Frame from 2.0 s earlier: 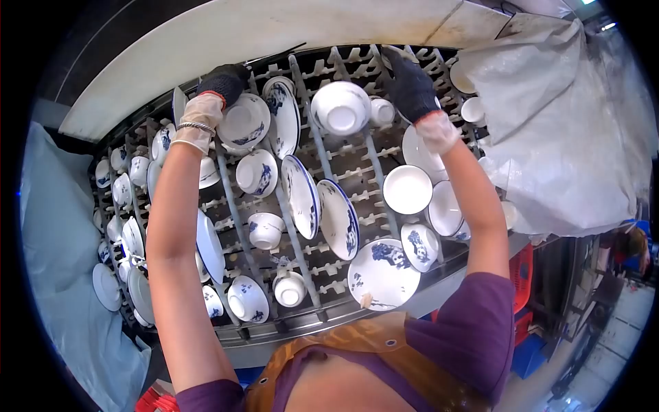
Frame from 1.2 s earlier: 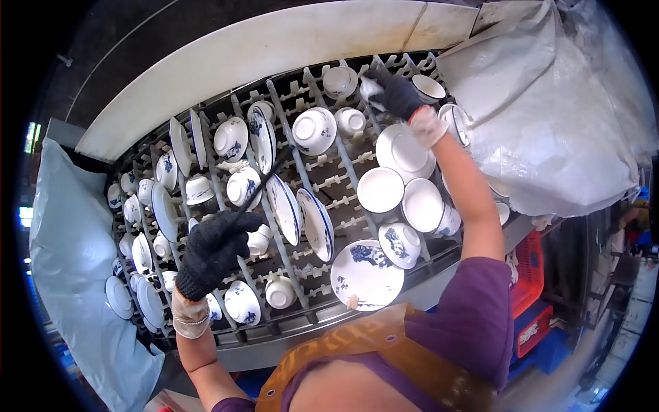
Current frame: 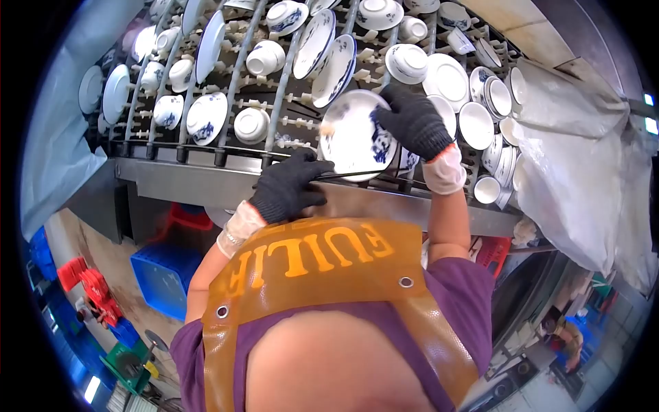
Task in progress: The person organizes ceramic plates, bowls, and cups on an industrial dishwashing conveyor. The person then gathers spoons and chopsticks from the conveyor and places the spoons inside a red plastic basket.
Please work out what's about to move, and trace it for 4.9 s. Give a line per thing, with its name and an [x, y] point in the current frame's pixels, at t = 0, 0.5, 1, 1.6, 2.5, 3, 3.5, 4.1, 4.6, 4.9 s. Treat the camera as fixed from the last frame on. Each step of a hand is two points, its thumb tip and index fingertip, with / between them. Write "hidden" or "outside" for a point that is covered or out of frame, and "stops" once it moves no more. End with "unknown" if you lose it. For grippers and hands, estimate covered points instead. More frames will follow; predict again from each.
black chopstick: [345, 174] [259, 134] [246, 123] [317, 94] [320, 126] [335, 137] [427, 143] [445, 152] [453, 163] [468, 165]
large blue floral plate with food scrap: [357, 135] [366, 96] stops
white ceramic bowl: [441, 115] [434, 121] [315, 135] [307, 111] [313, 130] [306, 131] stops
blue-rimmed white plate: [446, 81] [446, 81] [446, 81] [444, 98] [419, 68] stops
small blue floral cup: [459, 41] [459, 41] [459, 41] [459, 41] [457, 44] [455, 46] [448, 51] stops
white ceramic bowl: [476, 126] [476, 126] [476, 126] [476, 126] [457, 146] [446, 120] stops
small white bowl: [488, 53] [488, 53] [488, 53] [488, 53] [488, 53] [488, 53] [488, 44] [476, 47] stops
blue floral plate: [484, 91] [484, 91] [484, 91] [484, 91] [484, 91] [484, 91] [484, 91] [509, 84] [501, 61] [501, 61]
small white bowl: [498, 97] [498, 97] [498, 97] [498, 97] [498, 97] [498, 97] [498, 97] [498, 97] [500, 116] [500, 114]
left hand: [320, 196]/[326, 167] [266, 157]/[268, 147] [257, 139]/[267, 126] [317, 138]/[298, 102] [321, 149]/[312, 125] [328, 159]/[325, 146] [418, 154]/[424, 141] [437, 170]/[440, 161] [440, 182]/[443, 173] [451, 186]/[455, 178]
right hand: [378, 113]/[382, 98] [434, 111]/[441, 89] [331, 156]/[335, 152] [454, 98]/[454, 66] [468, 153]/[473, 135] [459, 43]/[463, 30] [494, 43]/[497, 37] [523, 73]/[527, 76] [507, 109]/[506, 102] [513, 105]/[512, 102]

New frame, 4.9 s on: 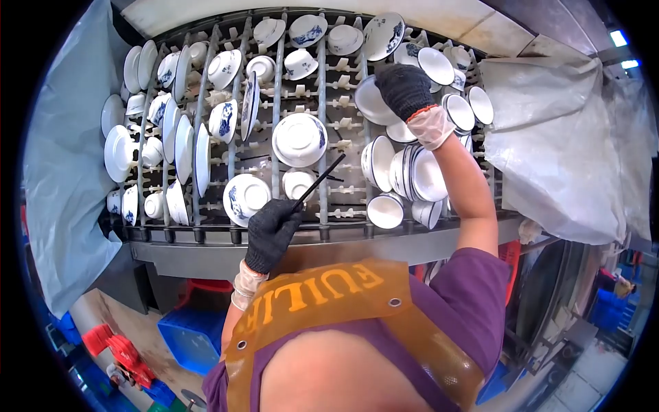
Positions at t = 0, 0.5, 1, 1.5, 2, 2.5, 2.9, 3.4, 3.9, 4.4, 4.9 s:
black chopstick: [314, 185] [337, 194] [341, 179] [344, 165] [385, 195] [421, 223] [445, 242] [455, 193] [425, 114] [426, 117] [441, 133]
small white bowl: [376, 100] [344, 81] stops
white ceramic bowl: hidden [382, 90] [353, 134] stops
small white bowl: [403, 130] [403, 130] [402, 124] [392, 98] stops
blue floral bowl: [378, 163] [378, 163] [379, 159] [341, 208] [362, 199] stops
small blue-rimmed cup: [385, 211] [385, 211] [385, 211] [385, 211] [391, 196] stops
blue floral cup: [427, 212] [427, 212] [427, 212] [427, 212] [427, 212] [427, 212] [434, 208] [438, 204] [435, 132] [432, 142] [445, 150]
blue-rimmed white bowl: [427, 173] [427, 173] [427, 173] [407, 183] [448, 167] [446, 172] [416, 152] [432, 158] [432, 158] hidden hidden
shallow white bowl: [436, 66] [436, 66] [436, 66] [436, 66] [436, 66] [436, 66] [436, 66] [436, 66] [434, 62] [413, 45] [413, 45]
blue floral plate: hidden hidden [415, 71] [415, 71] [415, 71] [415, 71] [415, 71] [415, 71] [415, 71] [404, 76] [429, 79]
small blue floral bowl: hidden hidden hidden hidden hidden hidden hidden [467, 69] [467, 69] [467, 69] [461, 88]
left hand: [295, 217]/[297, 206] [316, 222]/[317, 209] [378, 192]/[390, 179] [342, 194]/[335, 186] [394, 231]/[393, 205] [391, 177]/[396, 165] [430, 227]/[443, 215] [443, 215]/[437, 206] [440, 126]/[432, 134] [437, 138]/[431, 144] [452, 144]/[447, 150]
right hand: [383, 80]/[383, 78] [389, 71]/[384, 61] [402, 120]/[395, 107] [410, 203]/[393, 173] [498, 169]/[500, 159] [424, 161]/[440, 136] [412, 126]/[436, 104] [449, 118]/[446, 111] [434, 81]/[434, 72] [423, 64]/[427, 58] [470, 69]/[472, 68]

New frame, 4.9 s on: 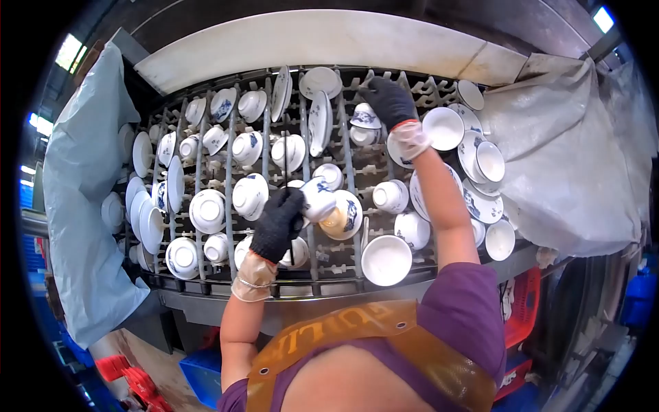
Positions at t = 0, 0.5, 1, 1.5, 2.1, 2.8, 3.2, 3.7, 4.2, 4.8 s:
black chopstick: [286, 185] [371, 135] [383, 105] [381, 83] [378, 51] [378, 67] [409, 128] [441, 219] hidden hidden
blue floral cup: [316, 199] [366, 172] [367, 166] stops
small blue floral bowl: [367, 115] [368, 116] [375, 118] [374, 120] [365, 79] [365, 95] [356, 104] stops
blue floral bowl: [403, 142] [411, 146] [411, 143] [415, 142] [399, 118] [404, 117] [409, 116] [399, 119] stops
small white bowl: [442, 129] [442, 129] [431, 85] [434, 106] [434, 106] [426, 107] stops
small white dish: [471, 95] [471, 95] [471, 95] [471, 95] [471, 95] [471, 95] [461, 90] [451, 100] stops
large blue floral plate: [435, 194] [435, 194] [435, 194] [435, 194] [435, 194] [435, 194] [435, 194] [434, 193] [441, 178] [413, 175]
blue floral saucer: hidden hidden [471, 122] [471, 122] [471, 122] [471, 122] [471, 122] [486, 124] [478, 105] [478, 105]
white ceramic bowl: [490, 162] [490, 162] [490, 162] [490, 162] [490, 162] [490, 162] [490, 162] [490, 162] [470, 151] [434, 143]
left hand: [301, 195]/[305, 201] [369, 152]/[367, 146] [371, 124]/[379, 105] [363, 127]/[380, 105] [373, 92]/[365, 63] [371, 92]/[364, 82] [417, 114]/[414, 108] [435, 219]/[437, 218] [450, 194]/[443, 185] [430, 206]/[421, 197]
right hand: [360, 90]/[370, 87] [409, 140]/[408, 122] [424, 111]/[431, 102] [414, 150]/[416, 129] [395, 102]/[403, 97] [422, 83]/[432, 77] [468, 85]/[466, 82] [496, 117]/[499, 111] [469, 146]/[466, 136] [461, 145]/[459, 132]

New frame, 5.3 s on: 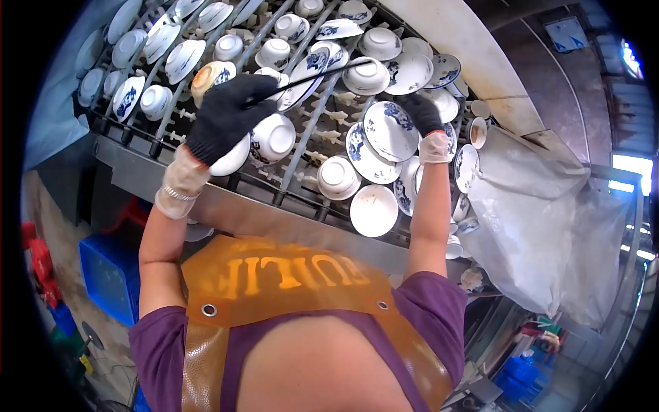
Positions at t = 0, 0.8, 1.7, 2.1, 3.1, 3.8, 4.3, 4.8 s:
black chopstick: [304, 81] hidden hidden hidden [194, 138] [215, 194] [288, 219] [396, 197]
white ceramic spoon: [230, 121] [230, 121] [230, 121] [219, 126] [189, 139] [215, 204] [270, 216] [365, 238]
blue floral plate: [391, 131] [409, 107] [409, 107] [409, 107] hidden hidden hidden hidden
blue floral plate: [371, 154] [374, 151] [320, 157] [313, 158] [326, 150] stops
white bowl with stained base: [227, 151] [208, 135] [169, 125] stops
small white cup: [269, 84] [269, 84] [261, 64] [248, 98] [248, 98] [248, 98] hidden hidden
white patterned plate: hidden hidden hidden hidden [426, 182] [377, 196] stops
small white cup: hidden hidden hidden hidden hidden hidden [396, 206] [390, 187]
left hand: [272, 106]/[273, 85] [188, 138]/[191, 133] [144, 114]/[141, 103] [233, 118]/[234, 118] [192, 124]/[201, 116] [207, 189]/[218, 185] [281, 199]/[286, 194] [396, 230]/[396, 222]
right hand: [400, 102]/[405, 98] [386, 135]/[395, 128] [244, 96]/[248, 66] [323, 109]/[329, 99] [390, 186]/[394, 170] [389, 222]/[383, 217] [408, 217]/[414, 202] [433, 236]/[441, 227]

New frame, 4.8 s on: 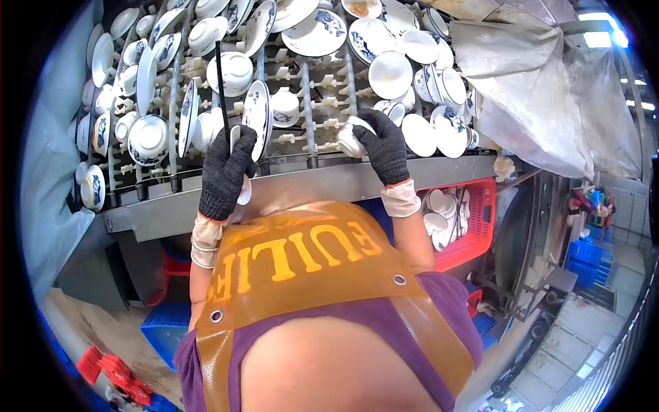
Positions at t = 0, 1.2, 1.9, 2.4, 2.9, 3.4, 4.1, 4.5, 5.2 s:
black chopstick: [222, 108] hidden [188, 201] [195, 195] [204, 181] [224, 180] [251, 179] [263, 172] [276, 169]
white ceramic spoon: [241, 173] [200, 174] [193, 213] [207, 212] [221, 207] [237, 204] [259, 200] [276, 197] [297, 195]
small white cup: [355, 137] [325, 121] stops
white patterned plate: [292, 9] [292, 9] [294, 17] [279, 58] [278, 52] stops
small sauce-stained bowl: hidden [361, 0] [358, 1] [356, 2] [356, 2] [362, 1] [352, 15] stops
blue floral saucer: hidden [396, 16] [396, 16] [396, 16] [396, 16] [396, 16] [396, 16] [404, 11] outside
left hand: [249, 142]/[255, 133] [185, 142]/[188, 128] [164, 198]/[166, 179] [175, 196]/[178, 180] [192, 188]/[195, 169] [207, 185]/[210, 168] [231, 180]/[232, 163] [248, 177]/[251, 156] [277, 177]/[275, 164]
right hand: [357, 130]/[363, 114] [341, 16]/[343, 7] [296, 6]/outside [286, 20]/[280, 18] outside outside outside outside [322, 8]/outside

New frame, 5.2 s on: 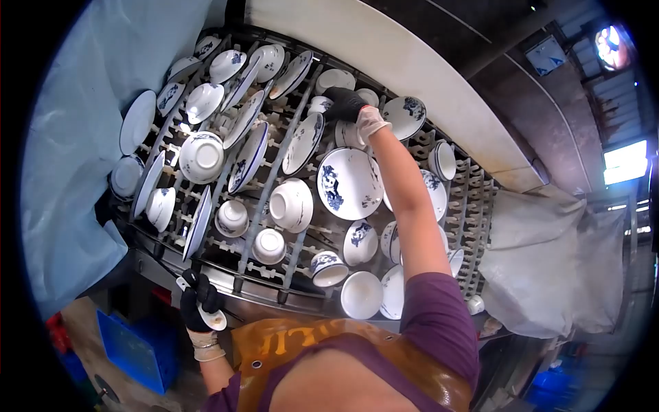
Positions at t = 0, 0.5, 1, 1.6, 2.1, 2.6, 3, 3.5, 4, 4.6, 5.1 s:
black chopstick: [191, 283] [283, 246] [366, 210] [325, 135] [320, 132] [323, 147] [321, 176] [381, 201] [344, 284] [329, 237] [359, 311]
white ceramic spoon: [205, 310] [228, 305] [265, 245] [328, 155] [319, 164] [326, 168] [315, 201] hidden hidden hidden hidden
small blue floral cup: [321, 106] [415, 103] [418, 143] [418, 143] [418, 143] [418, 143] [418, 143] hidden hidden hidden hidden
small white bowl: [443, 161] [445, 159] [448, 157] [475, 196] [475, 206] [475, 206] [475, 206] [475, 206] [475, 206] [475, 206] hidden
large blue floral plate: [349, 183] [349, 183] [347, 182] [331, 171] [328, 179] [335, 179] [323, 214] [329, 219] [335, 223] stops
blue floral plate: hidden hidden hidden [351, 179] [351, 179] [351, 179] [349, 177] [382, 175] [387, 180] stops
blue floral saucer: [427, 196] [427, 196] [427, 196] [427, 196] [429, 197] [448, 159] stops
white ceramic bowl: [405, 191] [405, 191] [405, 191] [405, 191] [405, 191] [404, 185] [401, 156] stops
blue-rimmed cup: [328, 269] [328, 269] [328, 269] [328, 269] [328, 269] [328, 269] [328, 269] [328, 269] [326, 269] [319, 280] [319, 280]
blue-rimmed white bowl: hidden hidden [425, 247] [425, 247] [425, 247] [425, 247] [425, 247] [425, 247] [425, 247] [428, 251] [414, 285]
blue-rimmed floral bowl: hidden hidden [403, 241] [403, 241] [403, 241] [403, 241] [403, 241] [403, 241] [447, 203] [428, 204] [428, 204]
left hand: [188, 290]/[191, 278] [226, 287]/[228, 277] [343, 208]/[350, 201] [346, 169]/[340, 157] [337, 174]/[331, 167] [348, 181]/[338, 168] [337, 212]/[329, 200] [369, 240]/[359, 219] [325, 291]/[328, 278] [325, 274]/[319, 257] [356, 320]/[360, 304]
right hand: [323, 114]/[324, 97] [430, 96]/[424, 95] [435, 165]/[447, 152] [473, 197]/[483, 186] [439, 194]/[438, 181] [409, 175]/[411, 160] [376, 176]/[378, 168] [399, 204]/[396, 188] [450, 216]/[454, 204] [433, 231]/[434, 226] [476, 252]/[474, 241]

